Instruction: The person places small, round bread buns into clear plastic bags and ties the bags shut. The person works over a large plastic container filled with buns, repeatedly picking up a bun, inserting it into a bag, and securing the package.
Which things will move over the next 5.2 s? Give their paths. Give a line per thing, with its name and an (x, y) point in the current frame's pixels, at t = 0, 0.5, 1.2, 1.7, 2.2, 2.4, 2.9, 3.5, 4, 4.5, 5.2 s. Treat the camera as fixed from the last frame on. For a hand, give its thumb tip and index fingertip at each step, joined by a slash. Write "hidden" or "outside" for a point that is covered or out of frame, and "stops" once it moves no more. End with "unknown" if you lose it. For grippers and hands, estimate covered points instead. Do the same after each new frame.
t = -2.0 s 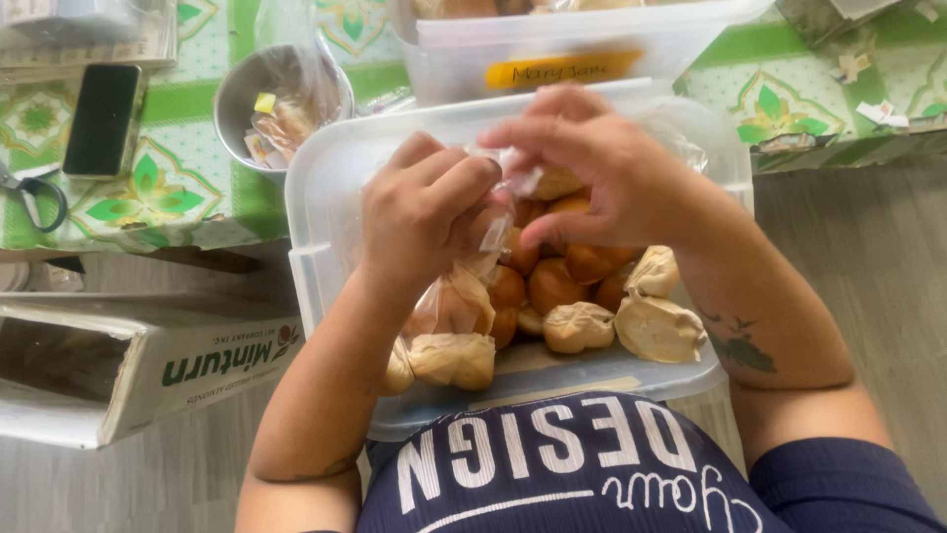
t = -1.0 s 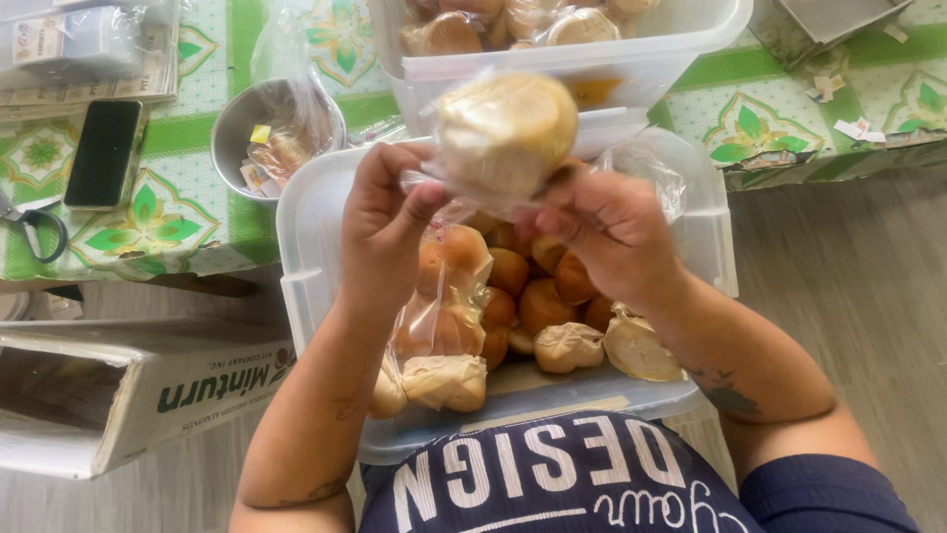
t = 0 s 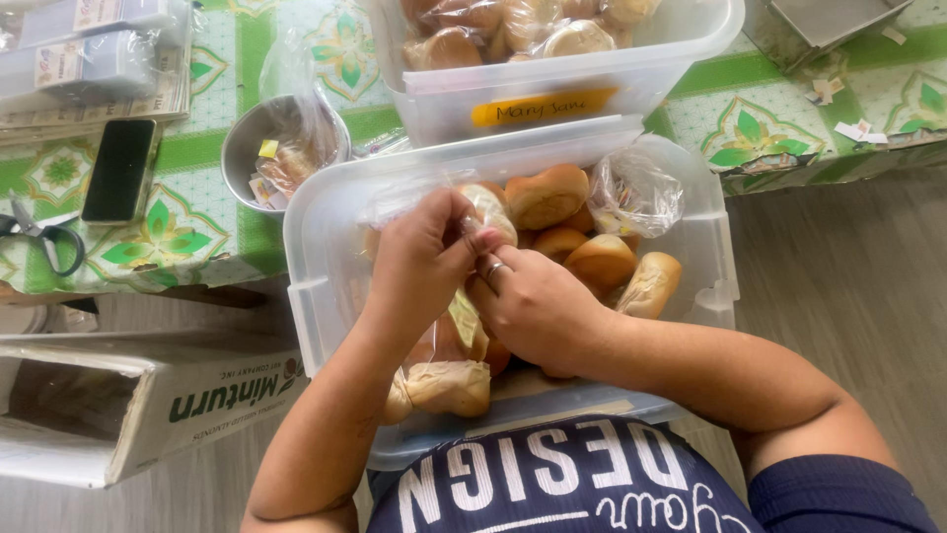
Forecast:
bun in a labelled clear bag: (485, 219) (508, 275) (533, 286) (511, 261) (500, 244) (501, 231) (502, 264) (484, 246) (510, 244) (515, 258) (514, 247)
left hand: (494, 230)/(468, 226) (509, 232)/(497, 240) (513, 258)/(519, 236) (489, 225)/(496, 208) (498, 238)/(506, 234) (490, 234)/(499, 234) (499, 231)/(488, 240) (473, 199)/(458, 202) (499, 241)/(494, 240) (505, 241)/(491, 243) (487, 229)/(486, 216)
right hand: (489, 304)/(475, 284) (498, 255)/(501, 248) (521, 210)/(523, 210) (506, 236)/(504, 225) (519, 229)/(518, 216) (507, 223)/(506, 208) (501, 234)/(508, 230) (496, 254)/(504, 244) (492, 266)/(498, 253) (519, 219)/(521, 213) (505, 229)/(507, 220)

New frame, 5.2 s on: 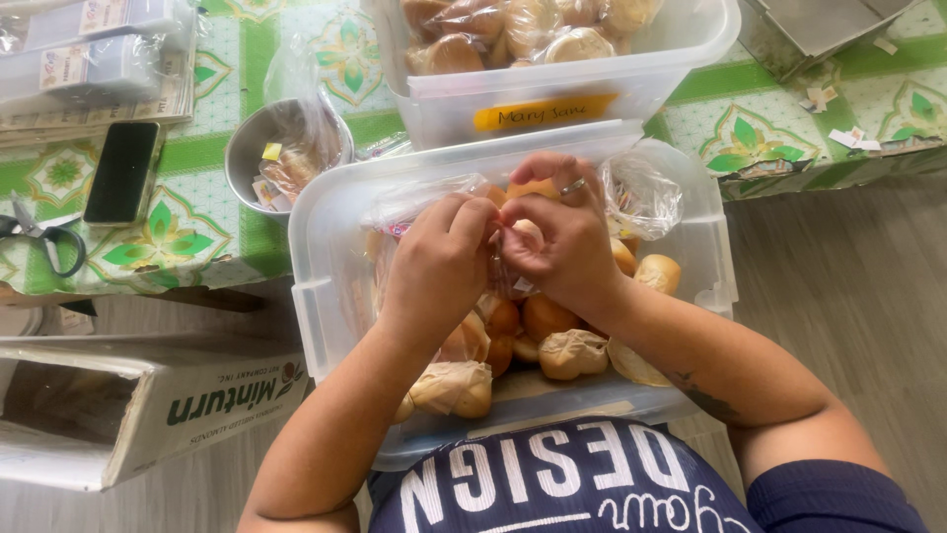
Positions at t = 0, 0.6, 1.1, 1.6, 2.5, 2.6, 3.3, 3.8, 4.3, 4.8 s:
bun in a labelled clear bag: (518, 249) (500, 216) (494, 234) hidden hidden hidden hidden hidden hidden hidden
clear plastic bag: hidden hidden hidden (407, 292) (487, 240) (489, 236) (493, 290) (486, 298) (467, 295) (497, 318)
left hand: (492, 230)/(491, 217) (479, 216)/(494, 218) (470, 230)/(464, 228) (241, 188)/(287, 162) (425, 175)/(462, 166) (419, 175)/(465, 173) (478, 215)/(487, 212) (482, 211)/(470, 218) (471, 209)/(463, 199) (501, 230)/(494, 221)
right hand: (509, 231)/(511, 222) (486, 228)/(491, 214) (505, 239)/(516, 238) (591, 13)/(604, 5) (555, 166)/(526, 136) (551, 185)/(531, 120) (510, 232)/(509, 224) (497, 243)/(527, 236) (506, 241)/(488, 213) (500, 253)/(530, 249)

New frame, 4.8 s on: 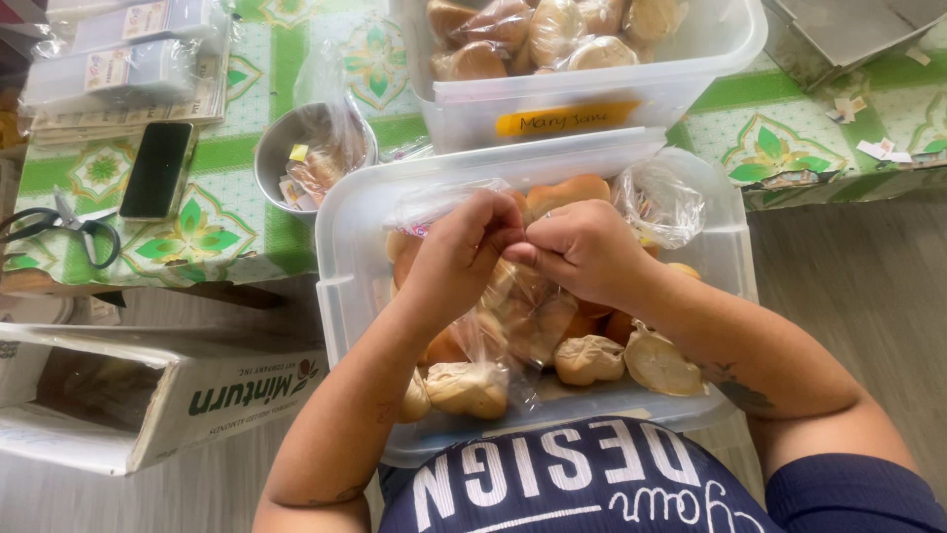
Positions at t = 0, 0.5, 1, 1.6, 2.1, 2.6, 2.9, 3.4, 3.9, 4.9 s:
clear plastic bag: (511, 318) (499, 318) (510, 294) (566, 323) (613, 275) (436, 127) (484, 128) (483, 143) (475, 215) (488, 248)
round bun with pale flat base: (485, 278) (485, 278) (485, 278) hidden hidden (462, 289) (461, 287) (461, 276) (466, 275) (542, 181)
left hand: (516, 233)/(510, 224) (509, 240)/(509, 212) (503, 234)/(492, 225) (513, 266)/(504, 267) (515, 266)/(509, 260) (350, 164)/(375, 162) (449, 176)/(426, 154) (460, 184)/(439, 161) (439, 295)/(435, 262) (491, 302)/(494, 277)
right hand: (515, 255)/(545, 253) (516, 255)/(524, 242) (510, 245)/(518, 239) (559, 231)/(551, 254) (591, 190)/(575, 205) (475, 285)/(431, 282) (504, 301)/(443, 272) (497, 377)/(450, 374) (479, 311)/(449, 309) (594, 171)/(574, 114)

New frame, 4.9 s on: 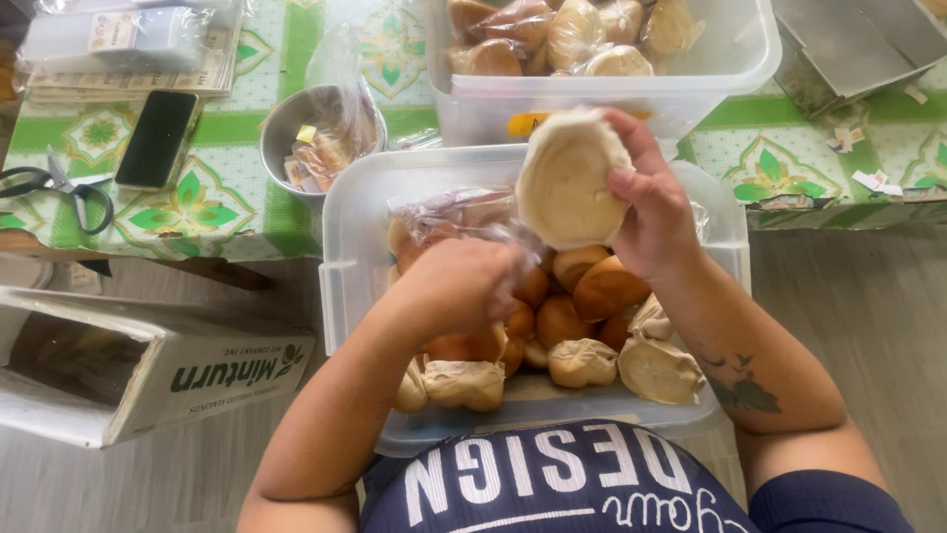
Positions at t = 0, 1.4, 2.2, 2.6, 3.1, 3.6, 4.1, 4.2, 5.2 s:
clear plastic bag: (503, 244) (541, 247) (538, 263) (567, 279) (566, 319) (563, 283) (560, 304) (557, 312) (523, 255)
round bun with pale flat base: (571, 181) (566, 167) (586, 154) (635, 115) (576, 214) (563, 186) (556, 193) (552, 208) (530, 270)
left hand: (501, 298)/(505, 274) (454, 224)/(476, 218) (520, 315)/(547, 322) (521, 357)/(548, 352) (528, 272)/(520, 254) (526, 253)/(517, 241) (533, 295)/(524, 267) (530, 296)/(521, 268) (510, 249)/(500, 242)
right hand: (621, 176)/(604, 119) (621, 162)/(595, 124) (623, 162)/(638, 107) (670, 140)/(696, 82) (603, 177)/(540, 173) (596, 175)/(589, 129) (576, 197)/(577, 144) (564, 220)/(565, 159) (651, 221)/(640, 220)

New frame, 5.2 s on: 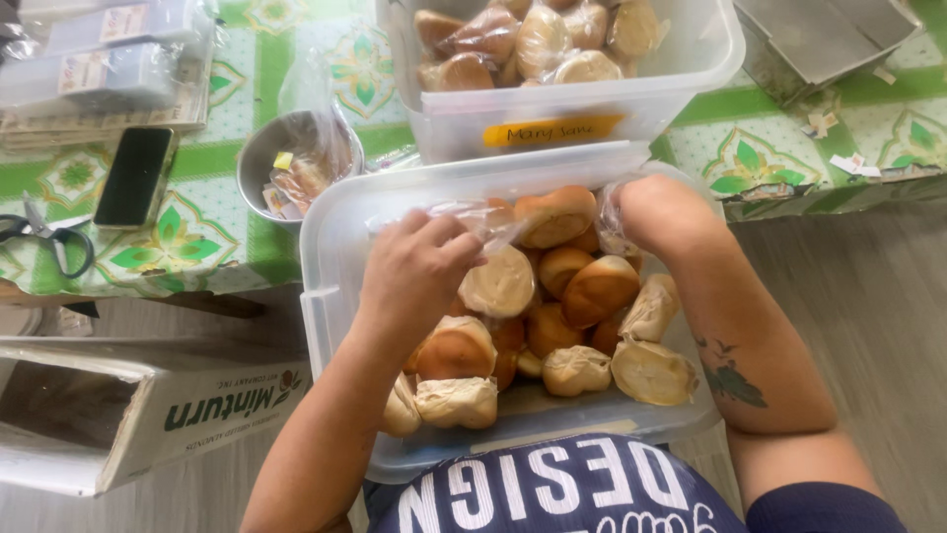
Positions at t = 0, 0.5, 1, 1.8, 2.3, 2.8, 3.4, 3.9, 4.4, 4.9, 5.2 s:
clear plastic bag: (496, 264) (520, 289) (528, 294) (499, 271) (488, 275) (504, 264) (520, 272) (493, 198) (538, 272) (530, 242) (531, 193)
round bun with pale flat base: (497, 281) (517, 301) (526, 309) (498, 283) (487, 282) (503, 278) (520, 284) (493, 198) (538, 276) (530, 243) (531, 190)
small paper label: hidden hidden hidden (505, 218) (501, 264) (497, 308) (510, 280) hidden hidden hidden hidden
left hand: (482, 258)/(472, 252) (513, 280)/(504, 273) (522, 292)/(513, 285) (508, 262)/(505, 249) (490, 237)/(487, 230) (480, 255)/(457, 256) (507, 218)/(484, 217) (523, 224)/(491, 224) (521, 233)/(531, 217) (508, 220)/(515, 202) (510, 227)/(526, 219)
right hand: (628, 214)/(617, 213) (611, 223)/(609, 220) (627, 210)/(625, 198) (517, 220)/(507, 203) (513, 259)/(478, 260) (546, 247)/(569, 242) (542, 226)/(569, 236) (510, 258)/(502, 232) (540, 207)/(536, 202) (522, 227)/(527, 221) (531, 215)/(536, 208)

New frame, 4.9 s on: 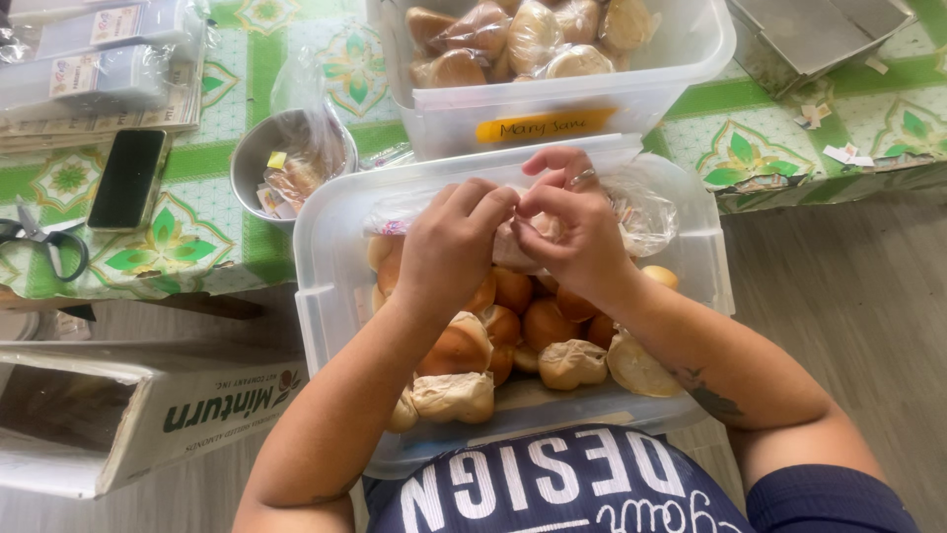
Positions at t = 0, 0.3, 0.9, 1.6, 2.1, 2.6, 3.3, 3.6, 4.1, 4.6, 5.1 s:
clear plastic bag: (525, 240) (526, 192) (510, 258) (488, 203) (537, 275) (508, 260) (515, 239) (515, 206) (524, 247) (516, 238) (521, 248)
round bun with pale flat base: (525, 241) (526, 189) (510, 263) (488, 197) (537, 277) (507, 263) (515, 242) (515, 209) (524, 250) (516, 245) (520, 254)
left hand: (503, 219)/(511, 200) (506, 226)/(522, 218) (485, 200)/(476, 205) (487, 199)/(479, 211) (523, 247)/(521, 242) (507, 220)/(514, 204) (496, 211)/(496, 199) (492, 210)/(500, 207) (501, 217)/(502, 207) (499, 201)/(494, 193) (501, 212)/(505, 219)
right hand: (517, 225)/(522, 220) (526, 213)/(531, 207) (516, 221)/(528, 221) (512, 264)/(509, 253) (518, 236)/(534, 225) (520, 200)/(525, 196) (513, 218)/(522, 204) (512, 196)/(508, 186) (516, 203)/(527, 200) (523, 212)/(535, 173) (526, 220)/(549, 214)

